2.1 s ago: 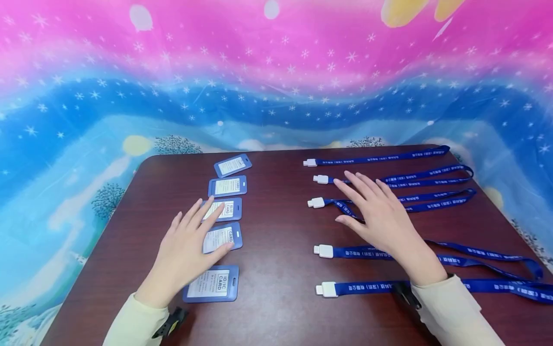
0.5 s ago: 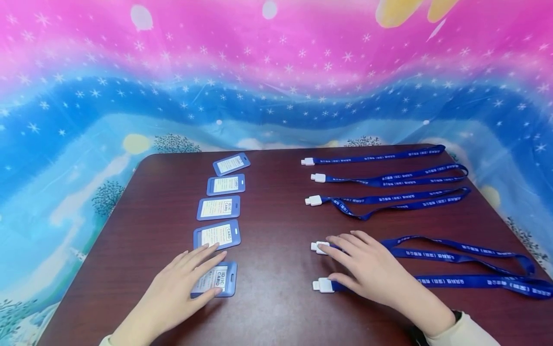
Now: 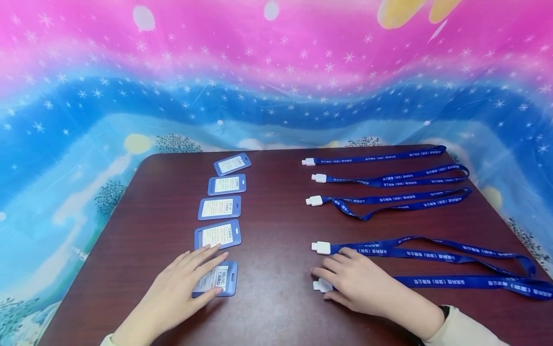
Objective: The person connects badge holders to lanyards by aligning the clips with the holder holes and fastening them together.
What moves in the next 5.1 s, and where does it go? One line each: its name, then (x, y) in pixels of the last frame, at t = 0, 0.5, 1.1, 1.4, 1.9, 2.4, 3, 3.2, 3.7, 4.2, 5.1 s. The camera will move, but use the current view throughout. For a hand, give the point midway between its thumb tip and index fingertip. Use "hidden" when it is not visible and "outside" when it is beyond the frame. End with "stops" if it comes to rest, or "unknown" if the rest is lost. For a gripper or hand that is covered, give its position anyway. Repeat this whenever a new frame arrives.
blue lanyard with white clip: (435, 282) (432, 282) (425, 280) (414, 276) (391, 273) (368, 271) (352, 271) (351, 271) (348, 270) (344, 271) (343, 270)
left hand: (227, 274) (226, 273) (225, 276) (225, 277) (224, 276) (222, 279) (219, 279) stops
right hand: (320, 286) (323, 286) (314, 278) (304, 277) (286, 273) (266, 273) (253, 274) (252, 278) (249, 275) (244, 280) (243, 280)

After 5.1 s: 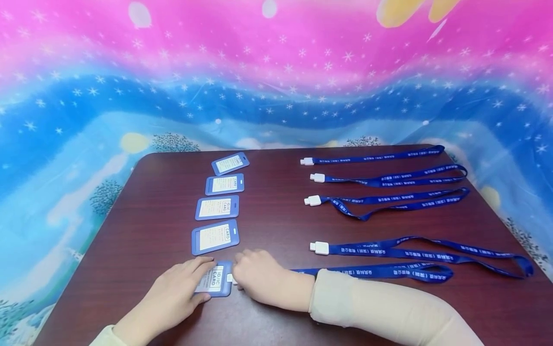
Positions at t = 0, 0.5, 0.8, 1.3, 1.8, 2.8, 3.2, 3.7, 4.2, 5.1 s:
blue lanyard with white clip: (426, 248) (426, 248) (426, 248) (426, 248) (426, 248) (426, 248) (427, 249) (417, 248) (401, 244) (378, 240)
left hand: (215, 281) (217, 259) (218, 253) (217, 249) (216, 248) (221, 250) unknown
right hand: (241, 281) (242, 265) (252, 255) (286, 238) (312, 226) (324, 240) (323, 250) (315, 249) (299, 243) (278, 234)

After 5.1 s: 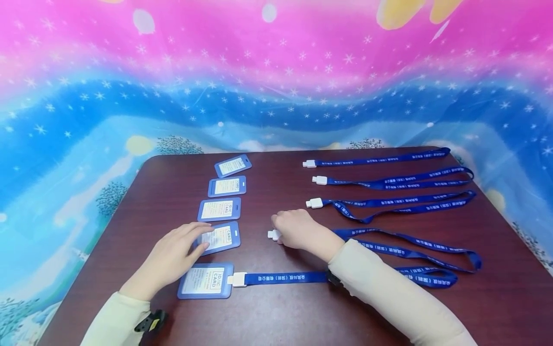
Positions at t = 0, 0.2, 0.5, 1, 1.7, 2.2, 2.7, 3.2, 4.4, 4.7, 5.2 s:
blue lanyard with white clip: (378, 243) (375, 242) (371, 240) (360, 239) (345, 234) (339, 232) stops
right hand: (279, 236) (276, 234) (271, 231) (264, 229) (251, 228) (248, 227) (246, 227) (244, 229) (243, 232) (244, 226) (254, 214)

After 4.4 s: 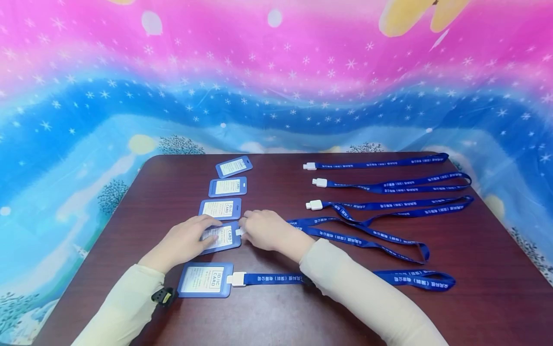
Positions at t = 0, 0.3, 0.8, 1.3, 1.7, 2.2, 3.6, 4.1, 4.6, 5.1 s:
blue lanyard with white clip: (393, 208) (393, 208) (393, 208) (393, 208) (393, 208) (394, 208) (382, 209) (370, 209) (362, 209) (351, 209)
left hand: (221, 234) (221, 225) (221, 221) (223, 220) (225, 221) (227, 223) (227, 224) (226, 225) (224, 222) (226, 219)
right hand: (243, 232) (245, 226) (254, 214) (277, 199) (299, 201) (313, 204) (303, 209) (292, 208) (279, 207) (269, 207)

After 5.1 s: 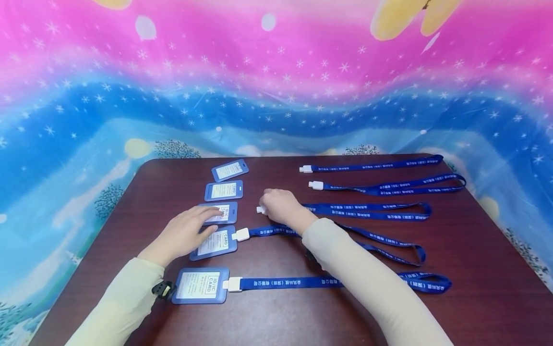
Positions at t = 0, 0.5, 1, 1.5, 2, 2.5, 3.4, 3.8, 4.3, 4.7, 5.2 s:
blue lanyard with white clip: (347, 211) (334, 210) (327, 210) (324, 211) stops
left hand: (222, 222) (222, 219) (220, 215) (220, 216) (220, 216) (220, 216) (220, 214) (225, 207) (224, 206) (227, 203) unknown
right hand: (265, 210) (253, 209) (246, 211) (244, 211) (242, 211) (241, 211) (255, 195) (269, 190) (296, 176) (318, 178) (322, 185)

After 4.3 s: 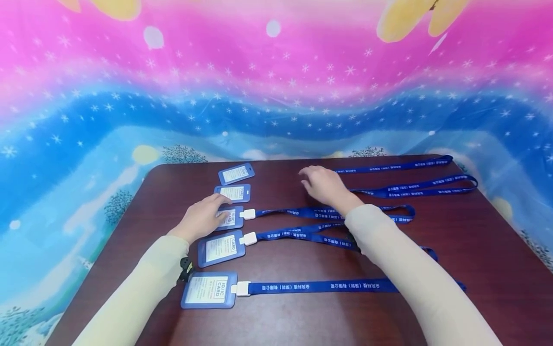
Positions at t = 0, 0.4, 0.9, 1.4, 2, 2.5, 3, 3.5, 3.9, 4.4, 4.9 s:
blue lanyard with white clip: (398, 189) (398, 189) (399, 190) (396, 190) (385, 191) (377, 192) (364, 192) (350, 192) (349, 192) (349, 191) (344, 191)
right hand: (303, 179) (325, 181) (329, 187) (326, 189) (316, 193) (307, 192) (295, 192) (282, 194) (281, 194) (280, 193) (275, 193)

